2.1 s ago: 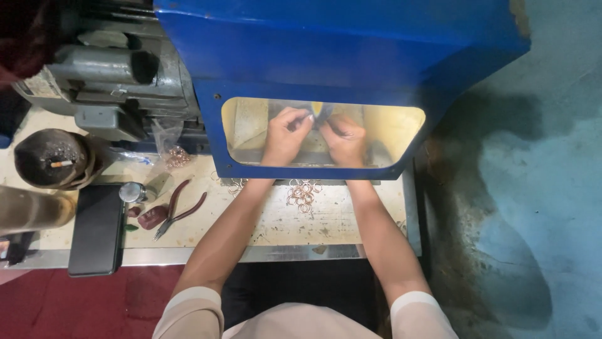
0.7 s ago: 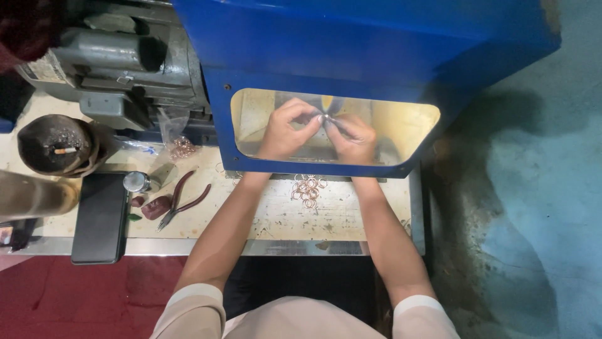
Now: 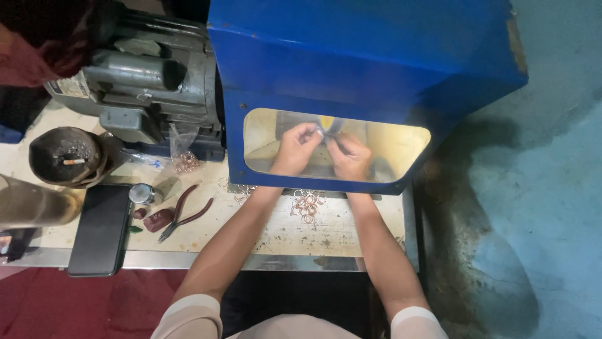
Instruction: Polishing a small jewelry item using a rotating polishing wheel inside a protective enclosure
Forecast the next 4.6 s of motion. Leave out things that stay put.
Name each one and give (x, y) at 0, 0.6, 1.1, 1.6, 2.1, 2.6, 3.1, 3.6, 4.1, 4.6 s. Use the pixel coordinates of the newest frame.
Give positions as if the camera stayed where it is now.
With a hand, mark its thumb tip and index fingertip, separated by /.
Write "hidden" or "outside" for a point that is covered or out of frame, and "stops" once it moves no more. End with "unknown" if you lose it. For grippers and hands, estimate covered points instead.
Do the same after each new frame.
left hand: (323, 132)/(323, 127) (327, 138)/(332, 135) (323, 142)/(322, 136) (323, 141)/(328, 135) (322, 134)/(322, 128) (317, 136)/(315, 127) (323, 143)/(321, 134) (323, 135)/(320, 130) (325, 135)/(321, 128) (324, 135)/(325, 132)

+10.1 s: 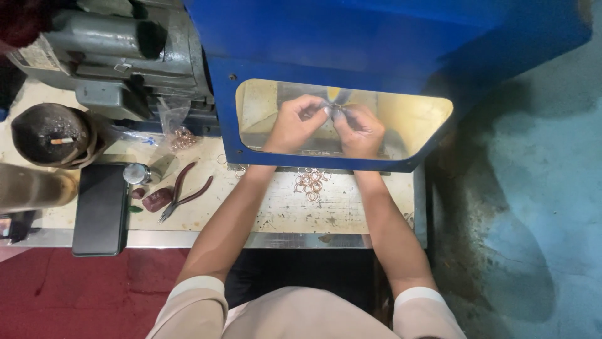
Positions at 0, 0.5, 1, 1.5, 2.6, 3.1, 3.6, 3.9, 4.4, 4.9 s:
small metal ring: (332, 108) (328, 107) (324, 101) (326, 103) (332, 117) (299, 90) (300, 89) (301, 90) (324, 106) (327, 105)
left hand: (333, 110)/(331, 103) (327, 108)/(327, 101) (321, 106)/(323, 100) (321, 106)/(325, 100) (330, 121)/(327, 120) (294, 95)/(293, 87) (298, 93)/(295, 86) (299, 94)/(297, 88) (319, 109)/(323, 102) (325, 107)/(329, 100)
right hand: (336, 109)/(337, 112) (332, 106)/(329, 114) (326, 105)/(326, 110) (324, 103)/(325, 114) (332, 119)/(329, 117) (294, 167)/(294, 160) (320, 106)/(349, 87) (324, 113)/(349, 88) (321, 114)/(323, 110) (328, 106)/(329, 112)

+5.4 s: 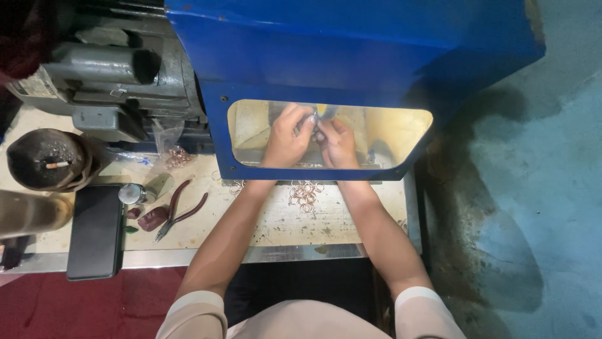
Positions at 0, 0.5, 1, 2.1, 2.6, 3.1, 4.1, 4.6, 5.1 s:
small metal ring: (315, 116) (321, 126) (320, 127) (316, 119) hidden hidden hidden hidden hidden
dark polishing compound piece: hidden hidden hidden hidden hidden (302, 155) (336, 123) (325, 128) hidden
left hand: (313, 119)/(316, 114) (319, 132)/(321, 129) (317, 129)/(319, 126) (314, 119)/(314, 114) (262, 98)/(263, 98) (274, 106)/(280, 103) (303, 198)/(309, 187) (305, 192)/(314, 186) (300, 117)/(303, 110)
right hand: (316, 119)/(319, 127) (318, 128)/(315, 132) (321, 130)/(322, 128) (321, 121)/(322, 131) (266, 176)/(272, 173) (289, 170)/(286, 158) (329, 133)/(335, 116) (321, 136)/(325, 120) (317, 129)/(317, 126)

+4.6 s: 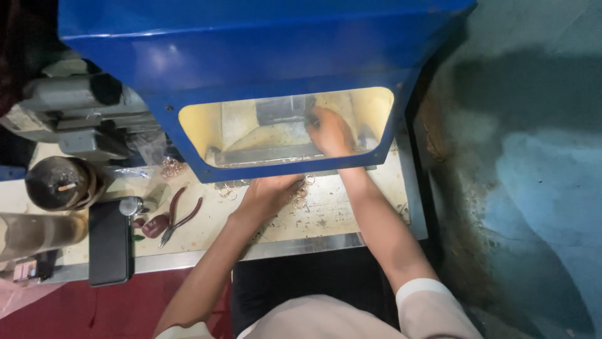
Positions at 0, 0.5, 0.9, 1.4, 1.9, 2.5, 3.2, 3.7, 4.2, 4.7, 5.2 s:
left hand: (296, 185)/(305, 179) (282, 112)/(285, 104) (289, 114)/(293, 106) (294, 119)/(292, 112) (297, 107)/(297, 102) (290, 109)/(292, 104) (295, 107)/(297, 105) (293, 108)/(292, 104) (295, 110)/(296, 107) (294, 110)/(294, 106) (297, 113)/(298, 109)
right hand: (309, 127)/(312, 111) (299, 121)/(301, 118) (293, 126)/(299, 120) (294, 123)/(296, 120) (305, 112)/(307, 114) (292, 117)/(296, 120) (297, 113)/(302, 114) (299, 110)/(301, 111) (302, 114)/(306, 115) (299, 112)/(304, 111) (299, 114)/(301, 117)

